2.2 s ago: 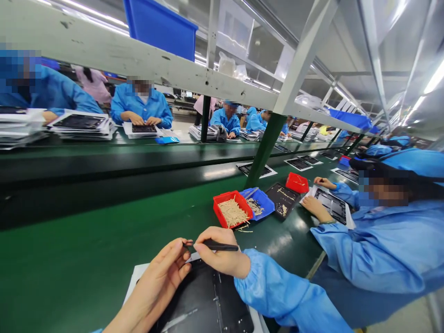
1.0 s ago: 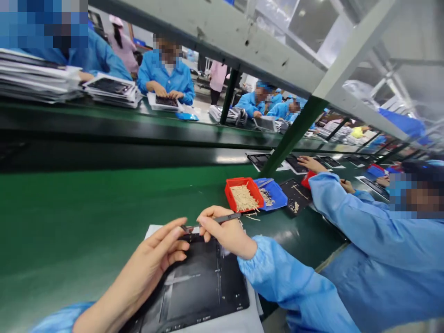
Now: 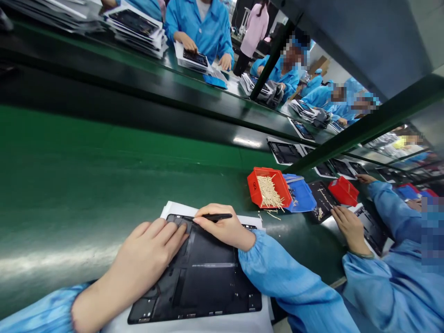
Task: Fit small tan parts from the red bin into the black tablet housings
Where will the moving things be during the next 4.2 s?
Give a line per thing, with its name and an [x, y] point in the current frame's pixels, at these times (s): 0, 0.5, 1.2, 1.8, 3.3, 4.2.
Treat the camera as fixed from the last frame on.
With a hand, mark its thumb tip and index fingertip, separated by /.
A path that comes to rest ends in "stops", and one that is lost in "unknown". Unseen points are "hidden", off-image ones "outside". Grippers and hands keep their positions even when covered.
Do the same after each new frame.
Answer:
left hand: [175, 234]/[183, 229] [177, 233]/[186, 224] [181, 234]/[185, 220] [170, 242]/[187, 227] [172, 242]/[191, 221] [174, 241]/[191, 223]
right hand: [192, 218]/[192, 223] [191, 218]/[189, 223] [190, 216]/[190, 223] [202, 213]/[200, 220] stops

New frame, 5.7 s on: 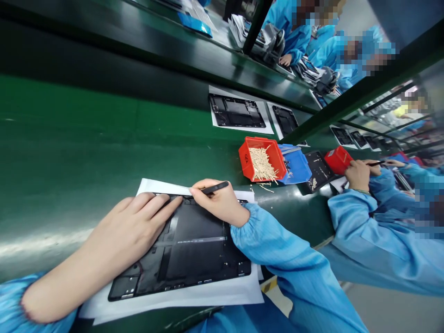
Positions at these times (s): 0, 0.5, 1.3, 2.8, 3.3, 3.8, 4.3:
black tweezers: [211, 190] [210, 192] [207, 192] [216, 196] [218, 191] [216, 196] [215, 200]
right hand: [190, 189]/[190, 197] [189, 190]/[185, 195] [190, 190]/[185, 194] [195, 194]/[192, 200] [197, 190]/[193, 193] [197, 191]/[197, 199] [196, 195]/[193, 199]

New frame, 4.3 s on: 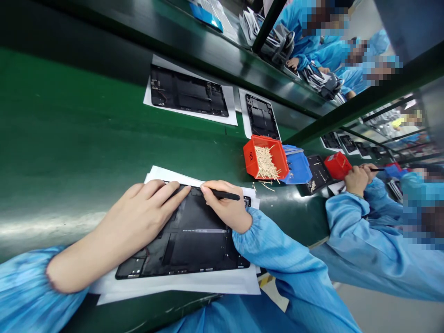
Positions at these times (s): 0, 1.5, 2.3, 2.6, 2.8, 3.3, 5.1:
black tweezers: [221, 193] [205, 189] [207, 190] [207, 190] [215, 186] [302, 165] hidden
left hand: [168, 205]/[188, 188] [177, 193]/[180, 180] [168, 186]/[177, 188] [172, 186]/[177, 186] [174, 187]/[177, 185] [174, 182]/[174, 179] unknown
right hand: [203, 187]/[199, 191] [184, 186]/[181, 190] [185, 187]/[183, 191] [183, 190]/[179, 190] [186, 190]/[180, 189] [293, 153]/[283, 163] [293, 164]/[291, 164]

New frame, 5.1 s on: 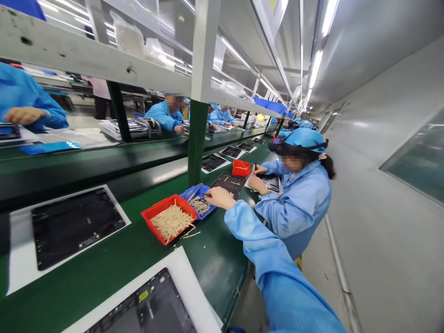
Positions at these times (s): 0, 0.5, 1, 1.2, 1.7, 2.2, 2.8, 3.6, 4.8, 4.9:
black tweezers: hidden hidden [197, 195] [184, 212] [182, 224] [187, 221] [174, 238] [175, 216] [159, 232] [161, 231]
small thin tan-and-black strip part: hidden hidden [183, 202] [166, 221] [162, 225] [164, 228] [162, 226] [159, 235] [138, 257] [140, 255]
right hand: [206, 197]/[206, 198] [197, 206]/[199, 199] [180, 200]/[185, 206] [162, 218]/[170, 225] [164, 227]/[163, 227] [174, 221]/[173, 223] [167, 234]/[164, 234] [151, 227]/[161, 230] [132, 241]/[145, 248] [135, 240]/[146, 246]

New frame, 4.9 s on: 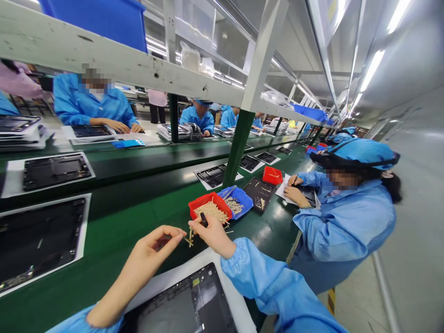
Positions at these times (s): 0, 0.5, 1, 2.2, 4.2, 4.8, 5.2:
black tweezers: [204, 221] [202, 229] [200, 240] [248, 206] [198, 262] [175, 271] [156, 292]
left hand: [184, 234]/[180, 239] [184, 233]/[182, 234] [186, 236]/[187, 237] [213, 198]/[208, 202] unknown
right hand: [185, 224]/[192, 231] [184, 234]/[184, 239] [191, 239]/[187, 243] [234, 199]/[231, 203] [173, 271]/[173, 271] [142, 290]/[149, 292] [125, 317]/[131, 320]

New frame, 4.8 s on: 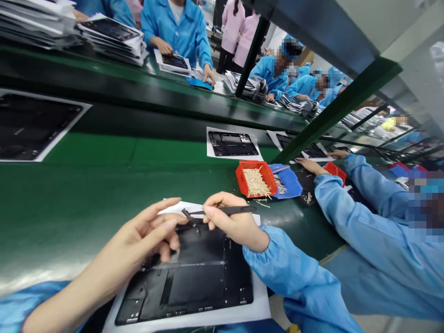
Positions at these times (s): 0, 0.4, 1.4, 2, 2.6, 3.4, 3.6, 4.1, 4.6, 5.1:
black tweezers: [225, 211] [200, 215] [197, 219] [202, 216] [206, 217] [207, 211] [208, 210] [208, 211] [205, 224] [205, 220]
left hand: [179, 224]/[184, 210] [163, 238]/[172, 231] [166, 236]/[172, 221] [164, 236]/[172, 220] [155, 243]/[177, 229] [159, 242]/[183, 222] [158, 243]/[183, 223] [159, 243]/[184, 221] [164, 240]/[184, 222] [164, 239]/[184, 221]
right hand: [199, 210]/[201, 213] [178, 218]/[180, 222] [177, 219]/[176, 224] [184, 214]/[185, 222] [186, 215]/[184, 219] [188, 212]/[185, 214] [187, 211]/[185, 213] [189, 212]/[186, 215] [187, 223]/[182, 228] [188, 219]/[188, 226]

